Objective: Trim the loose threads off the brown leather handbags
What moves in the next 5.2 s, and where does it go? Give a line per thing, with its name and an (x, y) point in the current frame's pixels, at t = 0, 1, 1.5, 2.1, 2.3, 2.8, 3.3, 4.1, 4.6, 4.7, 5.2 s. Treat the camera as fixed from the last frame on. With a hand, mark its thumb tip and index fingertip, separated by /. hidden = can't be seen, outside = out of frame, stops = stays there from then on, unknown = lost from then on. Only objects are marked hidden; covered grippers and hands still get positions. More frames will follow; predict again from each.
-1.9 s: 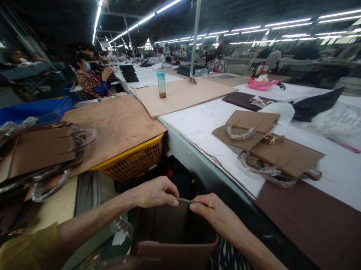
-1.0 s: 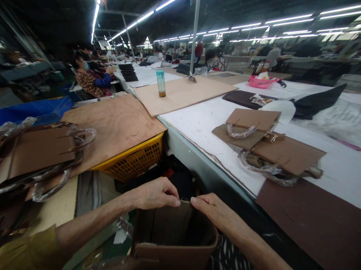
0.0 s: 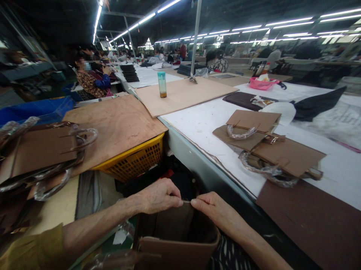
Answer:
left hand: (179, 204)/(175, 213) (174, 194)/(169, 204) (171, 209)/(172, 206) (172, 203)/(170, 210) (174, 205)/(174, 212) (165, 211)/(166, 206) (165, 205)/(168, 208) (165, 209)/(167, 211) (164, 210)/(166, 210) (164, 211)/(167, 210) (164, 204)/(167, 212)
right hand: (191, 202)/(205, 216) (187, 204)/(196, 214) (189, 203)/(197, 214) (187, 203)/(196, 213) (180, 203)/(185, 214) (180, 202)/(183, 213) (179, 202)/(184, 213) (171, 206)/(176, 217) (169, 203)/(177, 216) (171, 204)/(178, 216) (173, 204)/(176, 217)

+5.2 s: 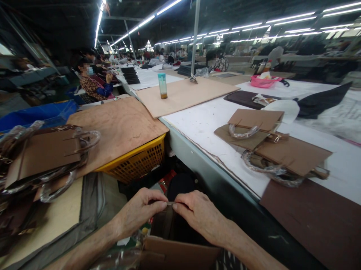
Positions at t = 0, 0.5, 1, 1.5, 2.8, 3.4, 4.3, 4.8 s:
left hand: (167, 205)/(170, 213) (166, 207)/(167, 215) (168, 204)/(172, 211) (171, 205)/(173, 212) (167, 211)/(169, 215) (176, 210)/(175, 216) (171, 211)/(170, 220) (175, 209)/(174, 215)
right hand: (176, 205)/(178, 218) (176, 206)/(187, 219) (175, 206)/(181, 217) (175, 211)/(181, 219) (175, 208)/(180, 221) (176, 206)/(185, 222) (192, 211)/(204, 223) (194, 207)/(206, 222)

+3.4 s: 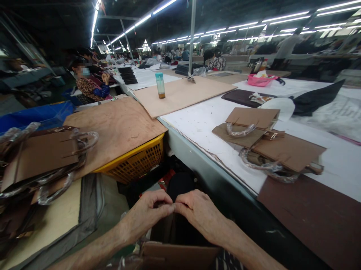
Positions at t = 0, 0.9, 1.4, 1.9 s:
brown leather handbag: (178, 245) (180, 242) (181, 240) (192, 248)
left hand: (174, 208)/(174, 214) (169, 210)/(168, 218) (173, 207)/(173, 213) outside/(184, 227)
right hand: (174, 204)/(183, 219) (190, 208)/(202, 220) (192, 205)/(204, 219) (203, 205)/(214, 226)

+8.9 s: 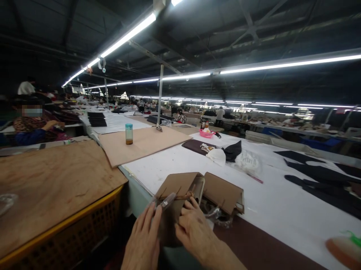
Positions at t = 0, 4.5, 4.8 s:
brown leather handbag: (176, 202) outside outside
left hand: (146, 237)/(159, 210) (142, 236)/(148, 235) (139, 234)/(145, 235)
right hand: (178, 226)/(181, 238) outside outside

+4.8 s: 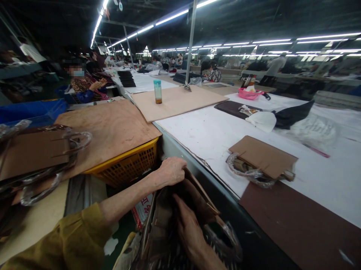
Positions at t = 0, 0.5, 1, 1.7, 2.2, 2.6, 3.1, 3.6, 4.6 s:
brown leather handbag: (180, 221) (180, 221) (187, 214) (183, 212) (189, 209) (185, 205) (185, 214) (187, 214) (190, 214)
left hand: (180, 172)/(184, 174) (183, 173)/(188, 174) (184, 172)/(190, 174) (181, 173)/(187, 177) (178, 183)/(200, 177) (185, 186)/(185, 182) (178, 196)/(173, 192) (180, 189)/(174, 189) (179, 186)/(175, 188)
right hand: (179, 213)/(172, 196) (166, 209)/(160, 200) unknown

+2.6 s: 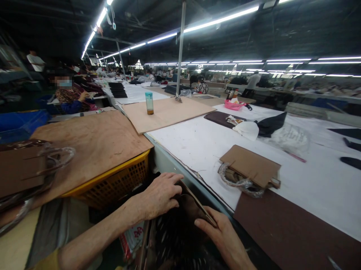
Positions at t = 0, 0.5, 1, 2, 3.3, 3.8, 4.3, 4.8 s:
brown leather handbag: (178, 227) (177, 239) (180, 238) (184, 238) (187, 245) (182, 247) (162, 242) (170, 253)
left hand: (177, 205)/(177, 199) (170, 219)/(164, 214) (172, 209)/(166, 210) (171, 205)/(167, 208) (174, 209)/(170, 214) (178, 213)/(175, 217) (144, 213)/(164, 185) (156, 222)/(165, 224)
right hand: (196, 222)/(193, 215) (211, 231)/(206, 224) (209, 220)/(204, 224) (206, 215)/(212, 229) (206, 218)/(211, 230) (185, 210)/(189, 223) (188, 211)/(190, 222) (199, 217)/(203, 228)

